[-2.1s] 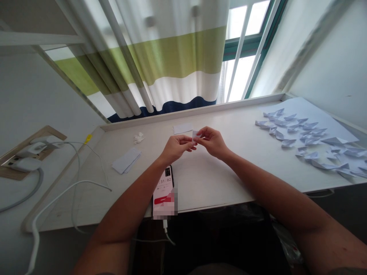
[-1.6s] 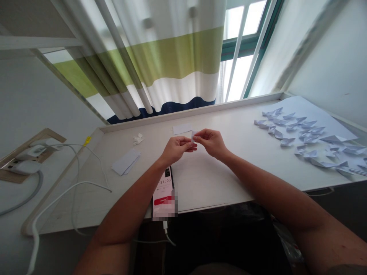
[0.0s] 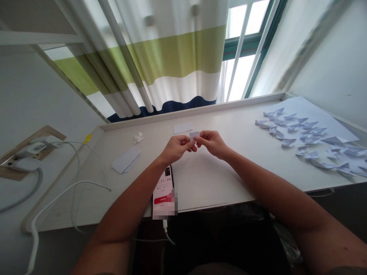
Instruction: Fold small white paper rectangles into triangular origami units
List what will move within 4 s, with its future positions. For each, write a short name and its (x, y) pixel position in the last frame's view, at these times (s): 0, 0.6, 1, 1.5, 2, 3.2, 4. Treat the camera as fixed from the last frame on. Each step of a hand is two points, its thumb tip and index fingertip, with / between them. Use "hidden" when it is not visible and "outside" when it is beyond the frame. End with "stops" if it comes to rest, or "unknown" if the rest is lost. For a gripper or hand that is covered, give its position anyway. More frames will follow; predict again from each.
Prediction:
left hand: (199, 142)/(196, 146) (196, 139)/(188, 138) (194, 141)/(194, 140) (195, 140)/(193, 139) (194, 137)/(193, 140) (187, 142)/(194, 134) (193, 135)/(190, 138)
right hand: (193, 138)/(199, 144) (192, 139)/(194, 142) (189, 144)/(195, 143) (191, 142)/(196, 142) (191, 141)/(195, 142) (196, 138)/(194, 132) (192, 142)/(193, 138)

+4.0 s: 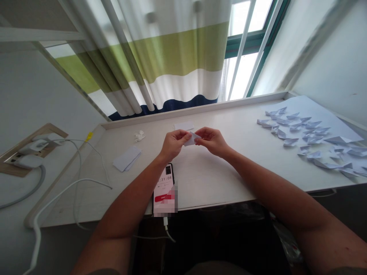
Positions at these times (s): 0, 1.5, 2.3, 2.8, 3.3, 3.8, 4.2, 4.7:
left hand: (194, 134)/(191, 137) (196, 137)/(192, 139) (190, 132)/(186, 135) (193, 137)/(189, 132) (195, 139)/(192, 138) (194, 138)/(190, 136) (196, 141)/(192, 139) (199, 146)/(196, 138)
right hand: (193, 141)/(194, 137) (192, 140)/(194, 143) (190, 148)/(188, 139) (192, 146)/(189, 144) (193, 141)/(196, 144) (192, 148)/(189, 142) (192, 148)/(193, 147) (196, 134)/(200, 138)

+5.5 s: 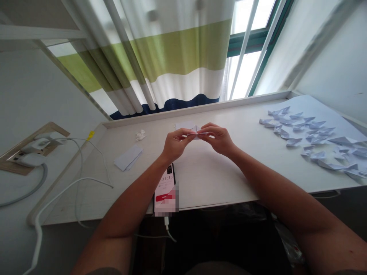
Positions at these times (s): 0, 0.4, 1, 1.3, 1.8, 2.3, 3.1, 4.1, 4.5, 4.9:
left hand: (197, 136)/(196, 135) (197, 136)/(191, 127) (200, 140)/(198, 139) (199, 138)/(198, 137) (200, 138)/(196, 140) (197, 133)/(200, 136) (194, 138)/(190, 132) (199, 140)/(193, 132) (199, 139)/(198, 139) (199, 139)/(196, 140)
right hand: (198, 136)/(197, 135) (197, 135)/(200, 134) (195, 138)/(199, 141) (197, 136)/(198, 142) (196, 139)/(197, 143) (196, 137)/(198, 138) (196, 141)/(195, 140) (197, 136)/(203, 133) (197, 138)/(202, 131) (193, 139)/(200, 132)

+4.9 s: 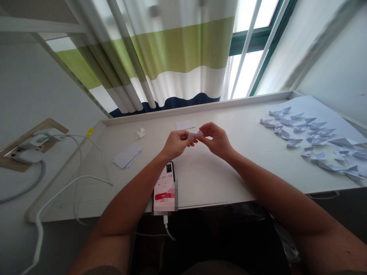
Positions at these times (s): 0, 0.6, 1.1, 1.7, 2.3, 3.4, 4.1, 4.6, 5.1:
left hand: (200, 137)/(196, 139) (199, 135)/(196, 136) (199, 137)/(197, 137) (198, 135)/(195, 137) (199, 135)/(197, 137) (198, 136)/(196, 138) (191, 130)/(187, 127) (192, 130)/(189, 128) (192, 130)/(188, 131)
right hand: (194, 138)/(200, 131) (197, 134)/(196, 135) (195, 135)/(198, 137) (196, 136)/(198, 135) (196, 134)/(198, 135) (197, 136)/(195, 137) (199, 132)/(198, 130) stops

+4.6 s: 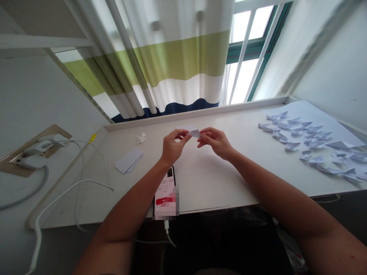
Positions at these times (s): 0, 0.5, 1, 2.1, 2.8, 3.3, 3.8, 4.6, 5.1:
left hand: (192, 135)/(190, 133) (192, 135)/(189, 135) (195, 137)/(191, 136) (194, 135)/(190, 135) (196, 136)/(192, 136) (198, 138)/(193, 137) (197, 139)/(193, 133) (197, 139)/(192, 136) (200, 142)/(198, 134)
right hand: (200, 136)/(199, 135) (200, 136)/(198, 136) (199, 137)/(198, 137) (199, 136)/(199, 137) (199, 136)/(196, 142) (199, 137)/(201, 144) (199, 138)/(201, 145) (200, 135)/(199, 143) (197, 140)/(198, 143)

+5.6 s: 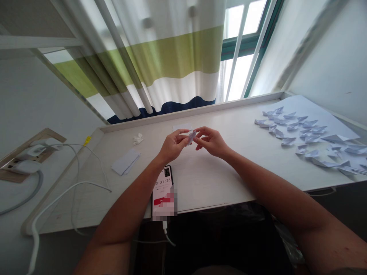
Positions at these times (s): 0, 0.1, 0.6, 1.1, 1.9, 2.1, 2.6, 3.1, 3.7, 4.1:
left hand: (194, 140)/(192, 133) (195, 140)/(193, 134) (193, 144)/(194, 136) (186, 135)/(187, 134) (200, 143)/(194, 146) (199, 144)/(194, 146) (199, 147)/(196, 150) (194, 139)/(192, 143) stops
right hand: (191, 140)/(193, 135) (190, 141)/(192, 135) (192, 141)/(190, 135) (192, 139)/(185, 137) (189, 141)/(194, 144) (189, 139)/(194, 142) (191, 137)/(194, 141) (190, 141)/(190, 132) stops

